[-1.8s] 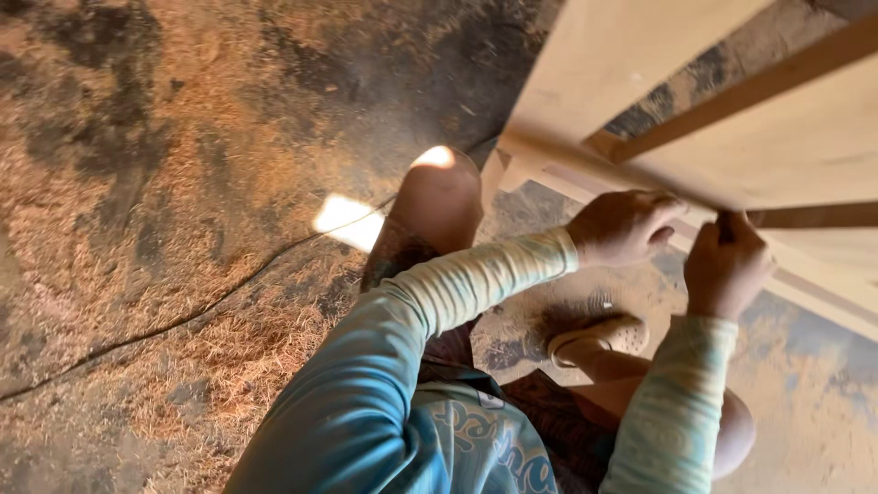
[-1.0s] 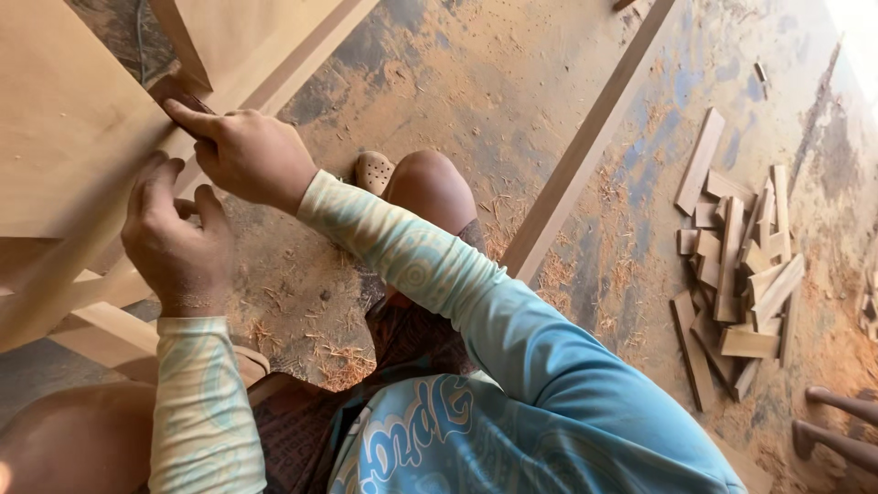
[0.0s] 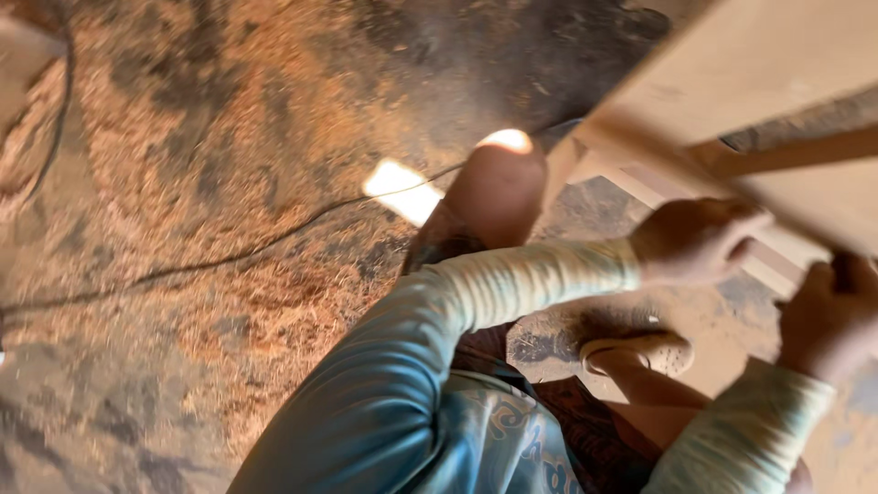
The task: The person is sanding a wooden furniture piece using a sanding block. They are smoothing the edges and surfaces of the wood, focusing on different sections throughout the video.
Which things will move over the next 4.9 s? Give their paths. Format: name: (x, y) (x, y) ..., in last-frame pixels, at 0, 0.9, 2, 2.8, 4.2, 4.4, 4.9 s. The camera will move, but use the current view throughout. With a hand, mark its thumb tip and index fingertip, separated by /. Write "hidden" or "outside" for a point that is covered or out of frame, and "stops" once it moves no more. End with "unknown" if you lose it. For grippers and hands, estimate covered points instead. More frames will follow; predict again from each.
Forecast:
dark reddish-brown sanding block: (844, 272) (830, 268) (300, 195) (315, 193) (323, 188) (311, 169) (398, 153)
left hand: (743, 245)/(757, 221) (765, 254)/(788, 225) (310, 209)/(296, 200) (325, 201)/(315, 194) (328, 196)/(316, 187) (321, 188)/(310, 181) (401, 175)/(390, 158)
right hand: (819, 280)/(815, 261) (815, 277)/(820, 247) (318, 213)/(304, 197) (322, 211)/(314, 190) (329, 204)/(321, 184) (323, 198)/(315, 175) (413, 194)/(395, 162)

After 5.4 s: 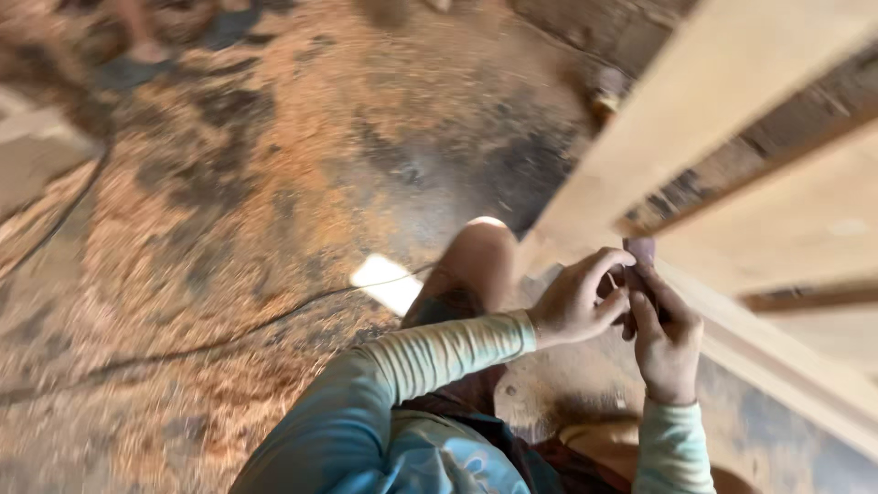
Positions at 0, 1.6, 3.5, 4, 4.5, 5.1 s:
dark reddish-brown sanding block: (639, 266) hidden hidden hidden hidden (735, 318)
left hand: (621, 292)/(627, 261) (702, 436)/(681, 404) (699, 327)/(705, 324) (685, 324)/(730, 296) (680, 335)/(731, 298) (681, 336)/(727, 301)

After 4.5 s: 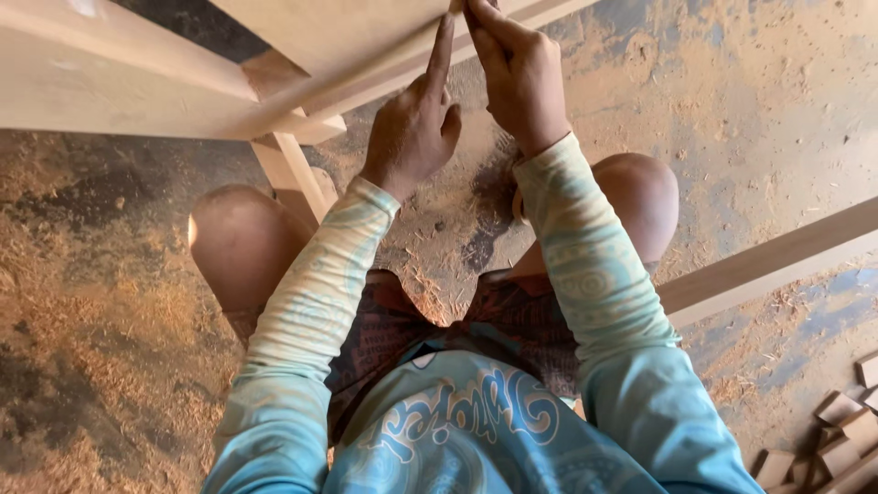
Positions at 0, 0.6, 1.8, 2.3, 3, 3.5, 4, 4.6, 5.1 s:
dark reddish-brown sanding block: hidden (475, 19) (511, 77) (586, 41) outside outside outside outside outside
left hand: (454, 99)/(436, 20) (456, 97)/(441, 23) (459, 98)/(446, 29) (565, 21)/outside (538, 11)/outside outside outside outside outside
right hand: (471, 3)/outside (480, 9)/outside (520, 109)/(528, 75) (579, 73)/(593, 55) outside (570, 38)/outside (589, 65)/outside (619, 35)/outside (601, 38)/outside

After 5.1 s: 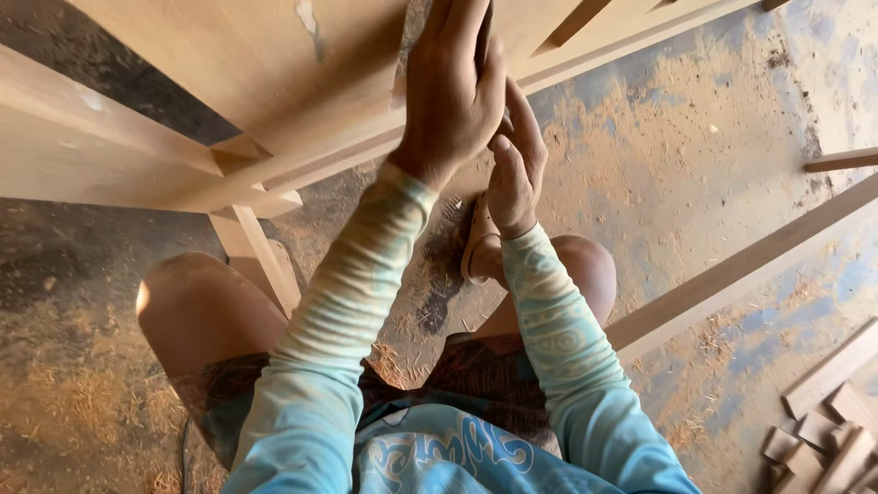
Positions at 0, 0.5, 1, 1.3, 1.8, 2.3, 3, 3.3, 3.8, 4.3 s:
dark reddish-brown sanding block: (484, 34) (487, 53) (497, 55) (496, 56) (488, 43) (495, 57) (499, 49) (436, 145) (459, 120) (430, 119)
left hand: (487, 37)/outside (486, 48)/outside (500, 62)/outside (504, 67)/(505, 1) (499, 61)/outside (494, 50)/outside (504, 30)/(504, 35) (432, 156)/(437, 104) (442, 198)/(440, 125) (428, 166)/(405, 95)
right hand: (504, 143)/(508, 85) (503, 138)/(507, 82) (493, 134)/(494, 89) (494, 131)/(494, 84) (483, 149)/(487, 130) (466, 151)/(477, 113) (469, 152)/(463, 128) (483, 129)/(462, 117) (440, 165)/(475, 102) (436, 148)/(443, 102)

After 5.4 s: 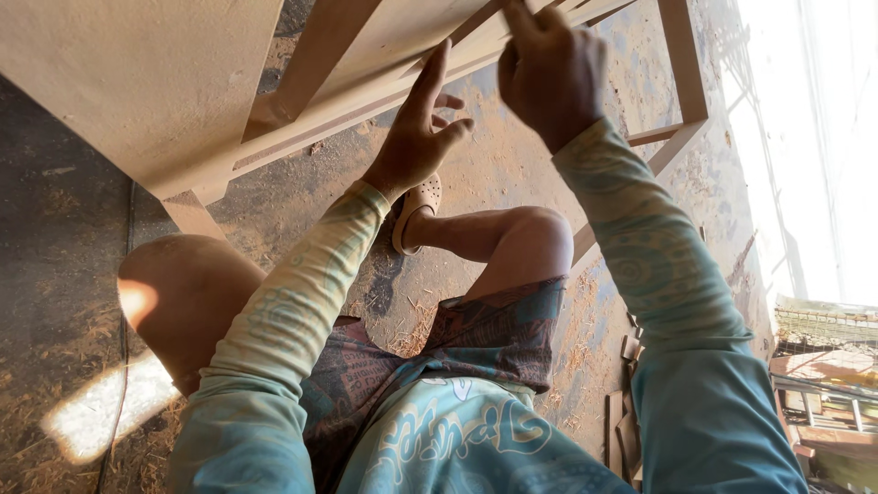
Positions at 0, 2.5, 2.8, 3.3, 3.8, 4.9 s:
dark reddish-brown sanding block: hidden hidden (463, 38) (432, 61) (494, 154) (410, 73)
left hand: (473, 126)/(445, 39) (459, 139)/(445, 60) (438, 147)/(420, 79) (413, 153)/(403, 98) (405, 132)/(406, 79) (433, 115)/(419, 84)
right hand: (515, 31)/outside outside (463, 78)/(461, 34) (432, 87)/(428, 50) (491, 175)/(505, 129) (413, 97)/(422, 53)

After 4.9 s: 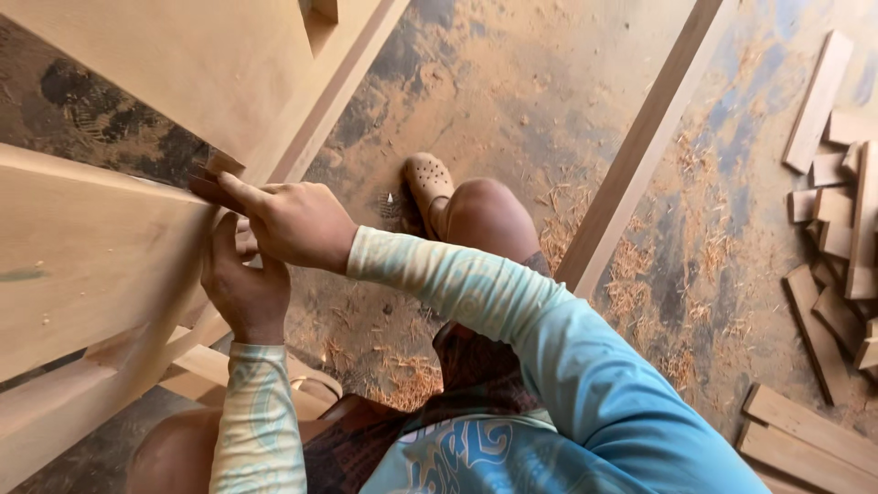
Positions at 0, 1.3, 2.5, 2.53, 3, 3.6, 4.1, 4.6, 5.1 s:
dark reddish-brown sanding block: (222, 192) (235, 186) (211, 168) (205, 171) (204, 173) (202, 166) (218, 175) (225, 182) (207, 168)
left hand: (270, 219)/(235, 199) (231, 229)/(216, 223) (283, 233)/(196, 193) (285, 234)/(199, 195) (268, 240)/(216, 206) (254, 239)/(211, 208) (252, 235)/(213, 208) stops
right hand: (246, 208)/(220, 163) (260, 194)/(234, 168) (249, 191)/(206, 154) (242, 192)/(199, 154) (247, 204)/(188, 166) (232, 188)/(194, 163) (242, 196)/(194, 169) (239, 203)/(203, 173) (236, 202)/(200, 167)

